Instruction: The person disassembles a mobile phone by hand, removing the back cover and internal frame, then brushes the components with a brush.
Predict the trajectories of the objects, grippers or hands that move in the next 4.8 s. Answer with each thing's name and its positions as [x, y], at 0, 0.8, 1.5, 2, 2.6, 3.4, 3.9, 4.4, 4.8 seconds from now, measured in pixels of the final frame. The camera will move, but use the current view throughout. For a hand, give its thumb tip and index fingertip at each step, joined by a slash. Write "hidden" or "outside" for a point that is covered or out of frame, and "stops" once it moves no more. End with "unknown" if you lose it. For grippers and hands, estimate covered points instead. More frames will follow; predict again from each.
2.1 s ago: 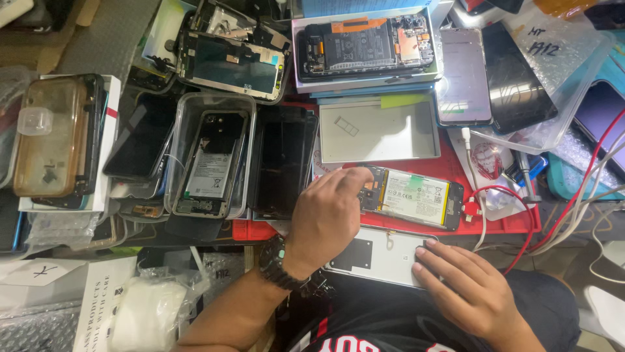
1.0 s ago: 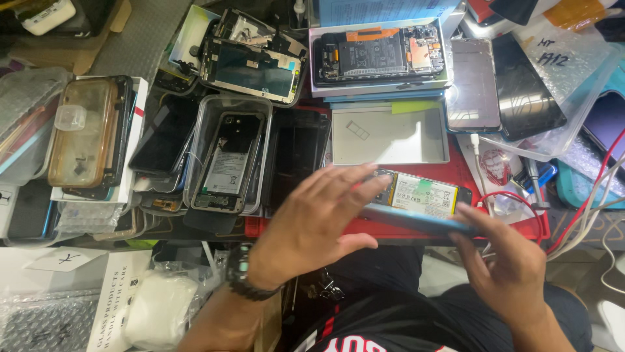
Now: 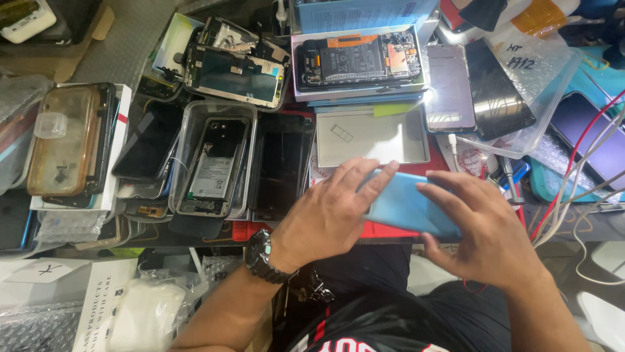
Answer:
black-screen smartphone body: [391, 194] [386, 203] [401, 216] [435, 228] [423, 225] [422, 223] [428, 226] stops
light blue phone back cover: [405, 204] [386, 200] [399, 209] [439, 204] [427, 200] stops
red charging cable: [475, 289] [475, 289] [475, 289] [480, 306] [478, 298] [475, 299] [478, 307] [454, 293] [450, 294]
left hand: [354, 204]/[393, 160] [355, 226]/[362, 187] [369, 213]/[380, 196] [395, 259]/[417, 196] [383, 245]/[398, 193] [379, 244]/[394, 197] [384, 243]/[399, 196] [385, 245]/[398, 195] [387, 248]/[400, 198]
right hand: [424, 236]/[421, 184] [416, 234]/[406, 195] [420, 247]/[420, 188] [467, 215]/[431, 196] [488, 219]/[451, 214] [472, 241]/[466, 241] [477, 242]/[471, 241] [487, 241]/[483, 238] [489, 246]/[485, 240]

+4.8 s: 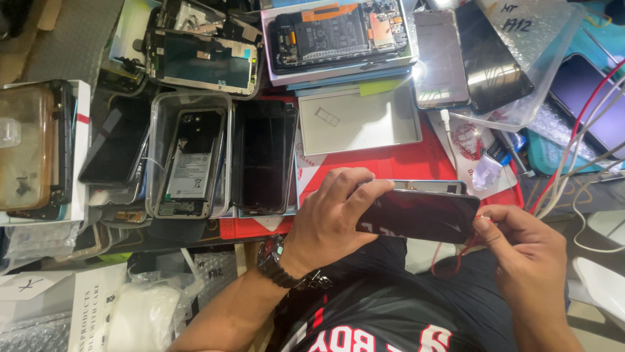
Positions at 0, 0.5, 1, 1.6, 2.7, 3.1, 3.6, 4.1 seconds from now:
black-screen smartphone body: [418, 216] [416, 217] [418, 221] [403, 210] [406, 223] [414, 219] [410, 224] [409, 225]
light blue phone back cover: [416, 186] [413, 186] [416, 190] [405, 181] [358, 204] [383, 226] [389, 244] [391, 243]
red charging cable: [444, 276] [444, 268] [451, 269] [424, 236] stops
left hand: [378, 236]/[387, 185] [377, 237]/[388, 184] [375, 237]/[388, 187] [369, 231]/[375, 180] [371, 258]/[363, 156] [374, 246]/[372, 161] [377, 246]/[374, 161] [383, 247]/[375, 162]
right hand: [482, 223]/[478, 217] [479, 222]/[475, 218] [478, 228]/[472, 227] [449, 290]/[449, 279] [413, 252]/[433, 220] [426, 257]/[434, 216] [421, 265]/[425, 220] [418, 267]/[422, 222]

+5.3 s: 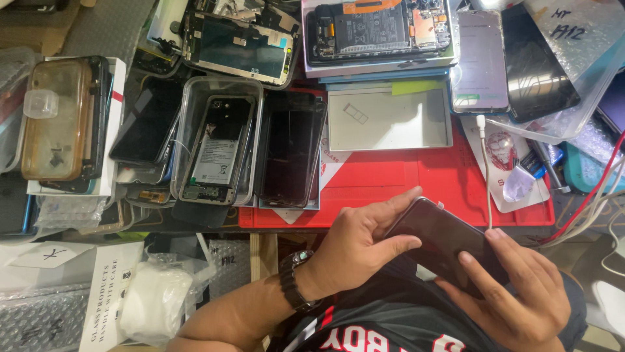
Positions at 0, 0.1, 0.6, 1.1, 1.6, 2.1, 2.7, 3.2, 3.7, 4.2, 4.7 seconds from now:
black-screen smartphone body: [445, 244] [446, 248] [443, 253] [447, 273] [445, 282] [445, 283] [441, 296] [432, 300] [430, 301] stops
light blue phone back cover: hidden hidden hidden [450, 259] [451, 268] [450, 269] [443, 293] [432, 297] [430, 298] [429, 304] [431, 304]
left hand: [413, 243]/[419, 189] [410, 241]/[418, 192] [407, 243]/[423, 204] [416, 261]/[424, 238] [412, 272]/[422, 247] [411, 270]/[423, 251] [411, 291]/[426, 273] [420, 299]/[426, 285] [415, 301]/[420, 288] [416, 305]/[420, 295] [404, 297]/[408, 289]
right hand: [448, 275]/[468, 253] [448, 274]/[469, 257] [451, 279]/[465, 261] [461, 289]/[461, 287] [460, 303]/[458, 295] [448, 308]/[457, 297] [455, 321]/[459, 292] [443, 318]/[445, 300] [439, 317]/[446, 299] [439, 318]/[445, 304] [466, 336]/[463, 317]

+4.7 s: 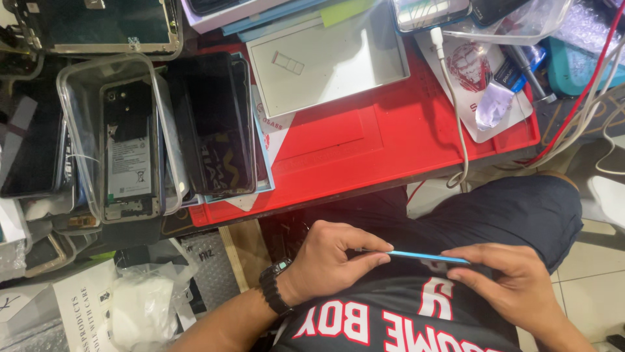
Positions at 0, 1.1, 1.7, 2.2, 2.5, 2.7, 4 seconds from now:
black-screen smartphone body: [415, 257] [421, 256] [427, 260] [424, 273] [422, 248] [428, 260] [420, 259]
light blue phone back cover: [415, 255] [423, 251] [425, 259] [424, 271] [427, 277] [429, 282] [420, 261]
left hand: [384, 259]/[388, 249] [367, 254]/[377, 238] [372, 261]/[383, 258] [378, 274]/[403, 259] [391, 281]/[378, 208] [399, 288]/[411, 264] [397, 264]/[390, 252]
right hand: [456, 275]/[451, 257] [464, 268]/[462, 252] [463, 276]/[460, 251] [454, 277]/[451, 260] [460, 259]/[459, 219] [471, 246]/[443, 219] [452, 268]/[448, 257]

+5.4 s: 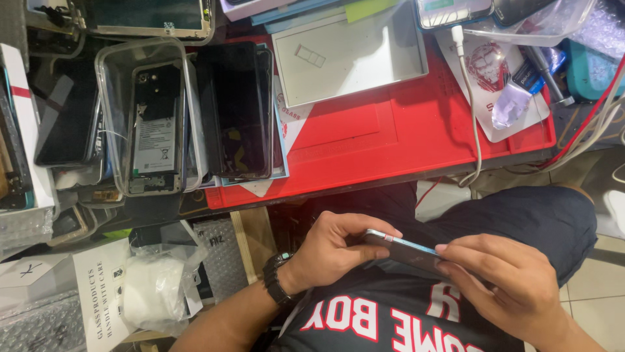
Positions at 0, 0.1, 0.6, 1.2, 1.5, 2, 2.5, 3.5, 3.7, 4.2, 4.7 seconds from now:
black-screen smartphone body: [418, 256] [419, 257] [417, 260] [416, 261] [425, 264] [431, 269] [428, 272] [426, 278] [425, 277] stops
light blue phone back cover: [420, 247] [420, 249] [418, 251] [417, 254] [426, 259] [431, 264] [429, 266] [427, 275] [426, 275] [424, 277] [424, 270]
left hand: [386, 254]/[397, 236] [386, 256]/[397, 237] [387, 258]/[398, 240] [384, 258]/[395, 241] [383, 260]/[390, 243] [405, 261]/[413, 260] [404, 265]/[412, 265] [394, 271]/[407, 276] [397, 269]/[406, 273] [391, 272]/[404, 274] [394, 267]/[404, 267]
right hand: [444, 266]/[445, 247] [442, 264]/[444, 252] [443, 268]/[442, 256] [437, 269]/[442, 259] [438, 272]/[448, 253] [434, 279]/[438, 259] [438, 284]/[441, 270] [438, 290]/[438, 277] [436, 289]/[437, 275] [435, 291]/[439, 273] [433, 286]/[436, 270]

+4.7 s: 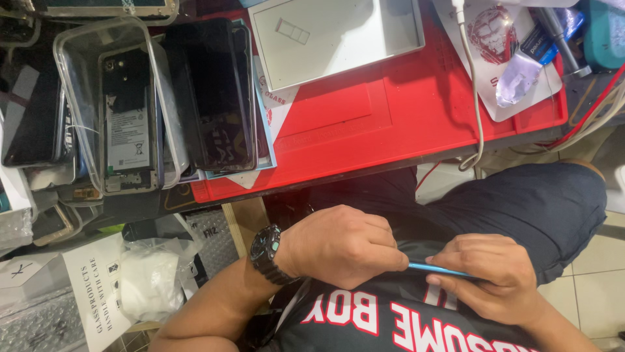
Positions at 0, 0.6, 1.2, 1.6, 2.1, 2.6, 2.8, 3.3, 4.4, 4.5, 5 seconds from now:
black-screen smartphone body: [420, 269] [421, 254] [420, 249] [423, 250] [416, 201] [374, 203] stops
light blue phone back cover: [421, 266] [421, 255] [420, 250] [423, 246] [433, 194] [395, 203] [397, 201] stops
left hand: [388, 265]/[398, 265] [395, 265]/[405, 255] [395, 256]/[402, 252] [402, 250]/[398, 241] [422, 264]/[374, 157] [404, 245]/[333, 128] [404, 245]/[337, 124] [400, 249]/[339, 121] [396, 246]/[339, 120] [396, 247]/[339, 121] [396, 249]/[342, 127]
right hand: [431, 281]/[434, 264] [436, 271]/[438, 250] [432, 266]/[436, 247] [440, 262]/[446, 243] [444, 223]/[467, 209] [413, 224]/[407, 215] [410, 222]/[405, 217] [409, 218]/[405, 217] [408, 206]/[401, 198] [408, 209]/[401, 198] [404, 213]/[400, 202]

